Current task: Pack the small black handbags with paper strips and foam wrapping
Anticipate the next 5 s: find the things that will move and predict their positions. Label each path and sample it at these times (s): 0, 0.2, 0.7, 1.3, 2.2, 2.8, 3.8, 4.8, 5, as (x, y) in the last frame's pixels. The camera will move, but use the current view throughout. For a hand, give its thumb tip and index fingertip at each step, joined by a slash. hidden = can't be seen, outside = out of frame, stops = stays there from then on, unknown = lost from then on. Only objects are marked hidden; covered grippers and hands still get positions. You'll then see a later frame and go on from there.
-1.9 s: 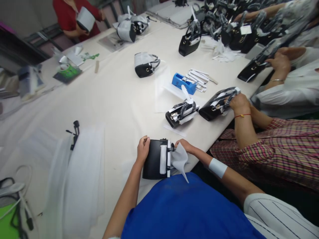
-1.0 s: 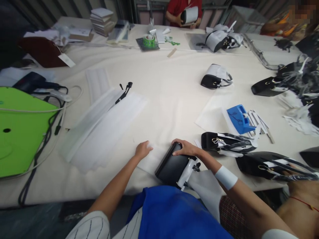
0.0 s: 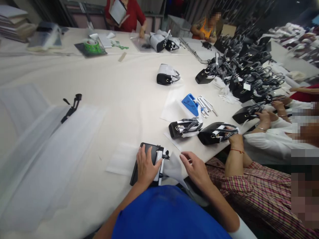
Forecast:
small black handbag: (147, 165) (147, 166) (149, 169) (148, 170) (154, 174) (150, 173) (151, 162) (148, 166) (149, 165)
white foam wrapping sheet: (127, 160) (174, 169) (177, 178) (161, 170) (156, 166) (149, 169) (145, 157) (146, 165) (144, 164)
left hand: (148, 159)/(139, 147) (155, 161)/(148, 147) (152, 161)/(149, 148) (144, 163)/(148, 151) (139, 167)/(142, 161) (133, 161)/(131, 168) (129, 161)/(125, 164) (111, 155)/(108, 160) (119, 157)/(118, 163)
right hand: (170, 156)/(169, 155) (162, 173)/(166, 174) (177, 175)/(177, 187) (149, 167)/(146, 173) (137, 176)/(137, 176) (134, 195)/(132, 188) (137, 178)/(131, 164) (135, 179)/(130, 162) (135, 175)/(131, 160)

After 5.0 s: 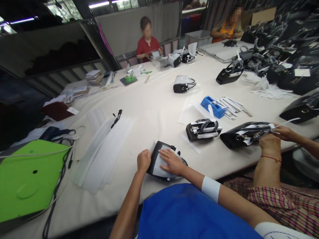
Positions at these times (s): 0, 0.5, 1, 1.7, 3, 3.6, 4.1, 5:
small black handbag: (162, 161) (165, 163) (167, 163) (168, 164) (166, 166) (163, 167) (161, 168) (161, 164)
white foam wrapping sheet: (161, 163) (163, 165) (166, 167) (165, 167) (162, 172) (163, 172) (162, 170) (162, 169)
left hand: (138, 151)/(138, 157) (141, 155)/(141, 157) (145, 157)/(145, 157) (143, 160)/(143, 157) (141, 151)/(137, 149) (152, 171)/(141, 151) stops
right hand: (150, 167)/(147, 155) (146, 168)/(142, 159) (148, 164)/(148, 153) (152, 158)/(152, 145) (157, 145)/(154, 150) (153, 147)/(151, 145) (163, 166)/(162, 163) (166, 159)/(165, 158)

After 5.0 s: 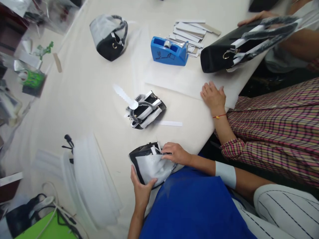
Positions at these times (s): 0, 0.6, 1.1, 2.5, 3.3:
left hand: (142, 177)/(120, 167) (142, 177)/(120, 167) (141, 177)/(120, 168) (141, 173)/(120, 166) (118, 170)/(119, 165)
right hand: (149, 158)/(148, 155) (152, 152)/(149, 149) (152, 155)/(150, 154) (146, 176)/(145, 171) (133, 177)/(136, 175)

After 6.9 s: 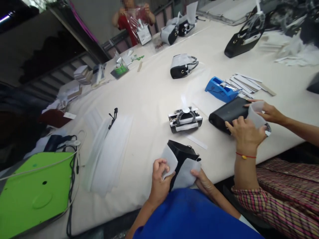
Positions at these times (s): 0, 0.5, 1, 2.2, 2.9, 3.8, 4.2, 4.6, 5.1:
small black handbag: (182, 165) (175, 165) (172, 163) (168, 160) (169, 159) (170, 155) (169, 154) (165, 156) (161, 155)
white foam wrapping sheet: (185, 174) (181, 169) (177, 167) (168, 160) (170, 160) (171, 157) (171, 156) (167, 157) (163, 157)
left hand: (160, 171)/(157, 175) (144, 154)/(144, 155) (152, 167)/(147, 161) (145, 160)/(147, 160) (149, 160)/(151, 159) (144, 162)/(148, 162) (148, 161)/(152, 161) (143, 159)/(146, 159) (142, 165)/(143, 162)
right hand: (216, 125)/(215, 139) (192, 115)/(193, 113) (167, 165)/(167, 160) (154, 163)/(159, 161) (157, 159)/(159, 154) (147, 148)/(148, 147) (150, 146)/(150, 146) (146, 148)/(150, 146) (139, 153)/(143, 152)

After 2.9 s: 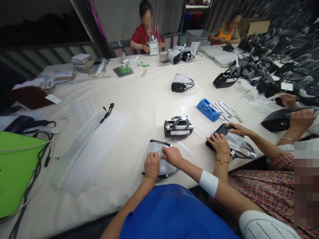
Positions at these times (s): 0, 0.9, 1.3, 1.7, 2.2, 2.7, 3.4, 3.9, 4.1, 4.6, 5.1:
small black handbag: (160, 159) (161, 156) (161, 155) (159, 155) (155, 153) (154, 154) (159, 155) (158, 159) (158, 160) (158, 162) (158, 163)
white foam wrapping sheet: (161, 160) (162, 158) (163, 156) (160, 156) (157, 156) (155, 155) (160, 157) (159, 159) (163, 160) (177, 164) (175, 163)
left hand: (143, 157)/(144, 157) (137, 159)/(140, 160) (141, 159)/(144, 160) (138, 155)/(139, 156) (136, 160)/(137, 159) (133, 167)/(134, 163) (140, 167)/(137, 167) (137, 165)/(135, 167) (135, 164)/(136, 165) (145, 160)/(139, 164) (139, 161)/(138, 160)
right hand: (150, 158)/(152, 154) (142, 147)/(143, 146) (144, 145)/(145, 146) (144, 145)/(146, 145) (136, 149)/(138, 149) (136, 147)/(138, 148) (136, 145)/(138, 146) (136, 145)/(138, 145) (156, 143)/(156, 145) (179, 152)/(177, 155) (168, 145)/(166, 146)

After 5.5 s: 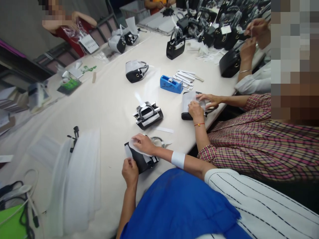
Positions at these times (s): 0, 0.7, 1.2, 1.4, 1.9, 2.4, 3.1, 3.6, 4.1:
white foam wrapping sheet: (141, 147) (144, 152) (141, 155) (141, 156) (142, 155) (141, 156) (135, 154) (136, 153) (138, 154)
left hand: (121, 160)/(121, 160) (125, 159)/(122, 162) (120, 159)/(120, 163) (120, 159)/(119, 162) (119, 160)/(118, 163) (117, 160)/(115, 162) (118, 157)/(119, 153) stops
right hand: (123, 144)/(119, 140) (132, 156)/(123, 149) (146, 158)/(144, 155) (145, 155)/(144, 155) (146, 155)/(147, 154) (150, 150)/(145, 148) (142, 146)/(141, 142) (141, 147)/(140, 147) (147, 148)/(143, 149)

